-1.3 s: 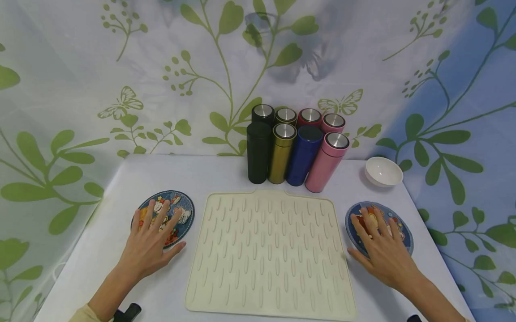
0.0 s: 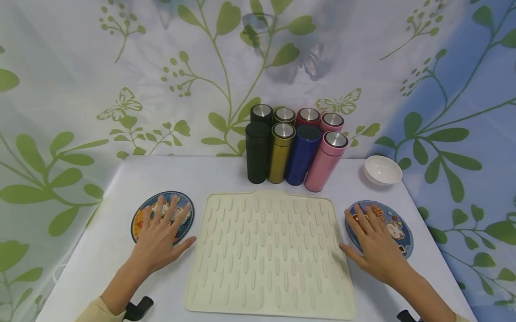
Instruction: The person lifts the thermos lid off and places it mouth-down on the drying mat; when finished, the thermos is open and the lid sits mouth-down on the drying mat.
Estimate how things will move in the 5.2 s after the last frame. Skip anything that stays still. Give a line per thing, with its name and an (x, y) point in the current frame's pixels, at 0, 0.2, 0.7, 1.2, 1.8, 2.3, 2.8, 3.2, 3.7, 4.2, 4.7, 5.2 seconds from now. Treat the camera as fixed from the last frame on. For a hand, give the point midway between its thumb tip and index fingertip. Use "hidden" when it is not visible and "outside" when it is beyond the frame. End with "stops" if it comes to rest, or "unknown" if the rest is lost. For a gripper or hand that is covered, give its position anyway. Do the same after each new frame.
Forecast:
black thermos body with steel strainer: (257, 161) (257, 161) (257, 161) (257, 161) (257, 161) (257, 161) (257, 161) (258, 162) (257, 163) (247, 166) (238, 183) (236, 201)
all-black thermos lid: (258, 132) (258, 132) (258, 132) (258, 132) (258, 132) (258, 132) (258, 132) (257, 134) (256, 137) (244, 143) (251, 159) (257, 189)
left hand: (194, 224) (202, 220) (219, 200) (231, 185) (244, 171) (252, 160) (257, 149) (260, 148) (260, 150) (251, 155) (249, 173) (251, 199)
right hand: (346, 230) (336, 231) (313, 237) (301, 246) (298, 251) (298, 251) (299, 252) (298, 253) (298, 252) (298, 252) (298, 251) (297, 246)

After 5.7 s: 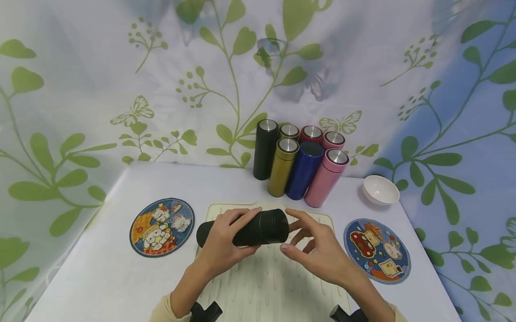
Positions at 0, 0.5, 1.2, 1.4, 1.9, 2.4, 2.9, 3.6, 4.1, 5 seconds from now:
black thermos body with steel strainer: (234, 232) (231, 243) (231, 252) (233, 249) (233, 247) (234, 248) (233, 249) (227, 248) (197, 228) (173, 221)
all-black thermos lid: (275, 226) (278, 242) (274, 250) (274, 245) (280, 244) (279, 245) (278, 245) (280, 241) (265, 235) (230, 222)
left hand: (264, 229) (266, 244) (263, 251) (264, 249) (267, 248) (266, 247) (266, 249) (251, 244) (207, 225) (183, 216)
right hand: (285, 229) (275, 239) (270, 255) (272, 253) (275, 234) (274, 246) (271, 240) (275, 248) (264, 238) (230, 223)

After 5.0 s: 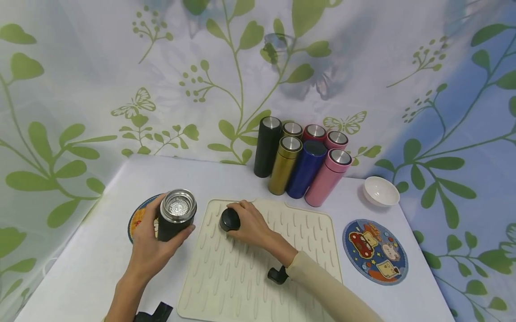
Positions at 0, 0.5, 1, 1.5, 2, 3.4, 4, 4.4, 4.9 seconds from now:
black thermos body with steel strainer: (174, 217) (169, 204) (155, 183) (142, 161) (138, 150) (143, 142) stops
left hand: (184, 212) (175, 200) (157, 181) (142, 156) (135, 143) (136, 130) (129, 125) (142, 108) (201, 122)
right hand: (230, 220) (227, 216) (263, 219) (299, 247) (312, 273) stops

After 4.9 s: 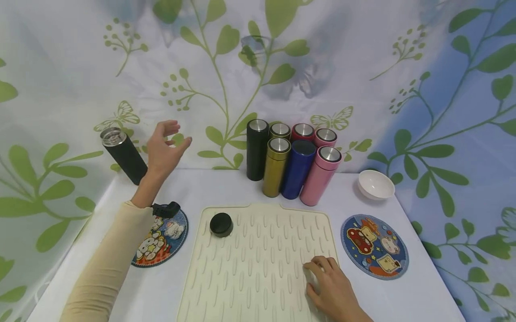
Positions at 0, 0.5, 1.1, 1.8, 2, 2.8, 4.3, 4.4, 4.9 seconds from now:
black thermos body: (256, 155) (256, 155) (256, 155) (255, 156) (253, 158) (242, 165) (222, 239) (217, 246) (218, 267)
black thermos lid with silver top: (258, 128) (258, 128) (258, 128) (257, 128) (254, 133) (226, 152) (249, 234) (254, 240) (269, 262)
left hand: (185, 130) (223, 145) (252, 148) (257, 144) (257, 148) (240, 162) (236, 239) (239, 245) (252, 265)
right hand: (311, 277) (310, 277) (310, 277) (310, 277) (310, 277) (310, 278) (298, 263) (291, 258) (265, 256)

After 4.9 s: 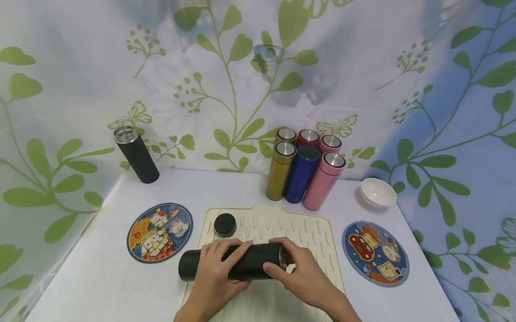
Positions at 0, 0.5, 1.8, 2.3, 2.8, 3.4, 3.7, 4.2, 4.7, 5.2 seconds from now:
black thermos body: (223, 264) (221, 266) (219, 270) (219, 269) (222, 274) (223, 282) (224, 284) (223, 287) (224, 275) (223, 279)
black thermos lid with silver top: (274, 259) (274, 266) (271, 271) (268, 273) (264, 279) (264, 286) (264, 286) (267, 289) (277, 269) (269, 273)
left hand: (256, 263) (254, 267) (254, 272) (253, 272) (254, 279) (254, 286) (255, 288) (256, 287) (260, 274) (254, 277)
right hand: (270, 254) (265, 262) (260, 273) (257, 277) (255, 292) (254, 312) (253, 316) (258, 300) (269, 267) (260, 282)

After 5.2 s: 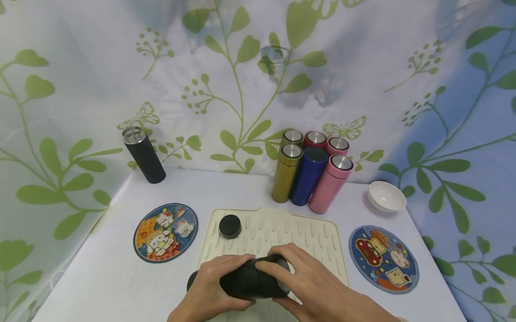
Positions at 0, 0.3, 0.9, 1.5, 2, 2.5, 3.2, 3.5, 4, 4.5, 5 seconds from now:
black thermos body: (227, 281) (226, 279) (222, 276) (225, 277) (225, 276) (224, 271) (197, 247) (188, 242) (189, 242) (189, 242) (177, 235)
black thermos lid with silver top: (274, 276) (272, 271) (270, 270) (266, 271) (265, 264) (271, 261) (257, 263) (243, 266) (226, 267) (218, 269) (219, 268)
left hand: (259, 279) (259, 277) (255, 275) (251, 276) (251, 272) (254, 267) (206, 247) (196, 240) (197, 240) (197, 240) (183, 231)
right hand: (265, 285) (264, 272) (261, 274) (264, 277) (262, 272) (261, 262) (255, 264) (240, 269) (224, 271) (218, 271) (248, 260)

